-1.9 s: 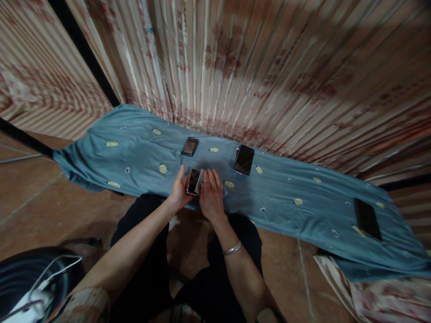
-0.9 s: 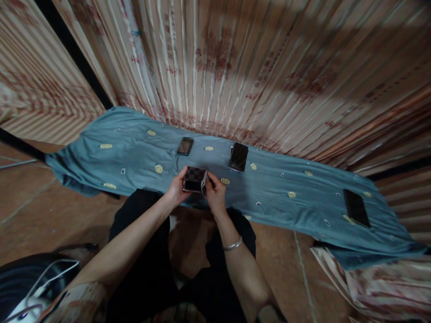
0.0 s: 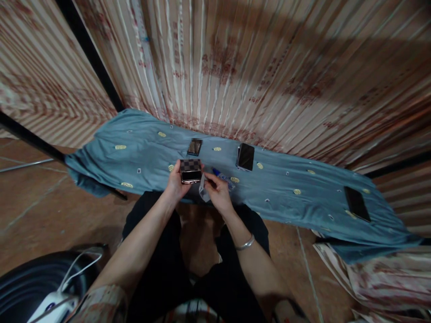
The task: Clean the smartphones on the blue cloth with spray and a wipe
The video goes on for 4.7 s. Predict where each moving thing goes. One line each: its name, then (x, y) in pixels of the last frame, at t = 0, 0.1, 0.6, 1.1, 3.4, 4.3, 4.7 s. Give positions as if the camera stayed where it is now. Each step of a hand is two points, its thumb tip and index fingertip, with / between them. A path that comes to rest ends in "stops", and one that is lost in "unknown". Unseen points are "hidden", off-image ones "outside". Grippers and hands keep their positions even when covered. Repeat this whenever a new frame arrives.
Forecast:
small grey wipe: (203, 188) (200, 186) (194, 183) (197, 181) (187, 186) (190, 177) (191, 174)
left hand: (180, 160)/(198, 158) (179, 160)/(196, 158) (185, 164)/(200, 160) (184, 163)/(198, 159) (183, 162)/(195, 170) (183, 163)/(195, 167) (185, 165)/(199, 166)
right hand: (204, 181)/(199, 173) (202, 182)/(198, 173) (195, 182)/(191, 177) (199, 181)/(193, 175) (189, 184)/(182, 174) (188, 179)/(186, 168) (194, 173)/(190, 164)

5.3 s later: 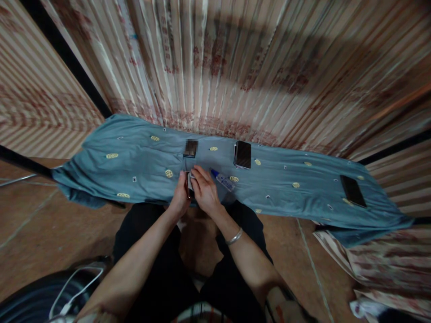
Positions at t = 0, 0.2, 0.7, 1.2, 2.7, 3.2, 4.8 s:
checkered flip phone with rose-gold edges: (189, 187) (190, 184) (187, 179) (182, 177) (191, 180) (196, 184) (201, 182)
small grey wipe: (191, 181) (193, 177) (199, 181) (196, 185) (195, 176) (202, 178) (212, 181)
left hand: (182, 169)/(194, 171) (184, 170)/(194, 169) (177, 169)/(191, 166) (171, 169)/(186, 163) (189, 168)/(199, 171) (190, 170)/(201, 169) (203, 175)/(196, 171)
right hand: (192, 179)/(187, 170) (195, 177)/(191, 169) (200, 177)/(193, 173) (198, 186)/(192, 174) (193, 177)/(190, 170) (203, 173)/(199, 177) (208, 173)/(206, 176)

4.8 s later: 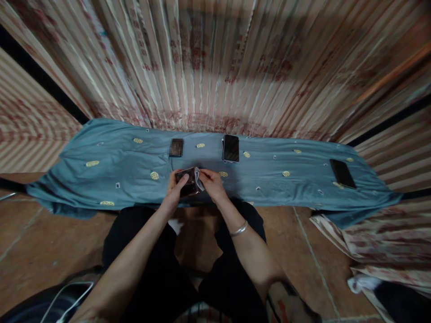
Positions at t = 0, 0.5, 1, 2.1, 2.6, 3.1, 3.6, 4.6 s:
checkered flip phone with rose-gold edges: (187, 181) (180, 179) (185, 177) (182, 180) (183, 181) (181, 180) (180, 178) (176, 180)
small grey wipe: (198, 179) (193, 186) (196, 187) (187, 181) (187, 179) (190, 179) (187, 182) (179, 189)
left hand: (188, 174)/(181, 171) (177, 169)/(172, 171) unknown
right hand: (194, 172)/(192, 174) (190, 181)/(186, 180) (192, 180)/(189, 180) (190, 182)/(182, 170) (192, 182)/(183, 168) (194, 182)/(186, 171) (192, 186)/(183, 177) (184, 189)/(172, 177)

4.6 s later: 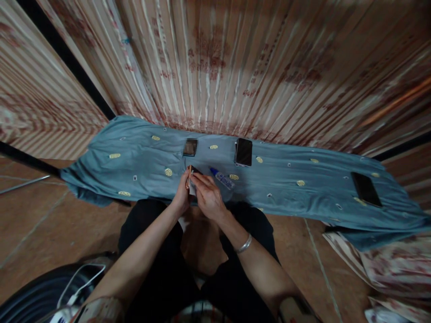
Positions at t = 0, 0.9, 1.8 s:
left hand: (190, 168)/(194, 172) (182, 163)/(190, 167) (179, 165)/(187, 168)

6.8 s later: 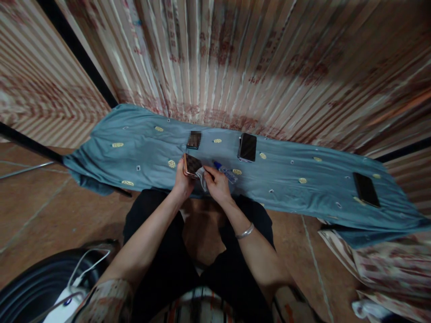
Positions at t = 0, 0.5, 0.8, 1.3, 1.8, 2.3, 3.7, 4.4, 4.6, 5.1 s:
small grey wipe: (201, 177) (198, 175) (193, 177) (192, 178) (196, 174) (197, 174) (201, 170) stops
left hand: (183, 157)/(193, 158) (184, 158)/(193, 160) (185, 161)/(192, 165) (186, 165)/(194, 166) (194, 163)/(199, 166) (193, 163)/(197, 165) (192, 159)/(197, 164) (191, 160)/(198, 163) (187, 160)/(196, 162) (190, 160)/(197, 164)
right hand: (203, 173)/(198, 167) (202, 177)/(197, 169) (198, 176)/(192, 170) (195, 177)/(191, 169) (199, 173)/(193, 163) (201, 176)/(191, 164) (205, 174)/(197, 163) stops

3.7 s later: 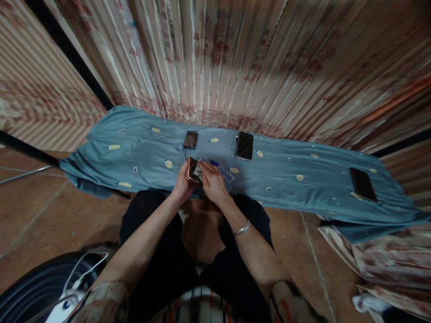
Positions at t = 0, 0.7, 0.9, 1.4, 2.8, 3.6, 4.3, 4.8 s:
small grey wipe: (198, 170) (199, 170) (197, 172) (199, 171) (198, 177) (212, 177) (210, 165) (192, 163)
left hand: (188, 159)/(194, 164) (187, 161)/(195, 162) (183, 160)/(193, 162) (187, 160)/(194, 164) (193, 159)/(196, 163) (203, 166)/(195, 157) (178, 166)/(188, 164) (179, 168)/(186, 166)
right hand: (202, 174)/(194, 163) (203, 174)/(195, 163) (201, 177)/(194, 167) (203, 175)/(196, 165) (197, 172)/(193, 166) (205, 162)/(208, 166) (203, 157)/(203, 166) (192, 176)/(186, 164)

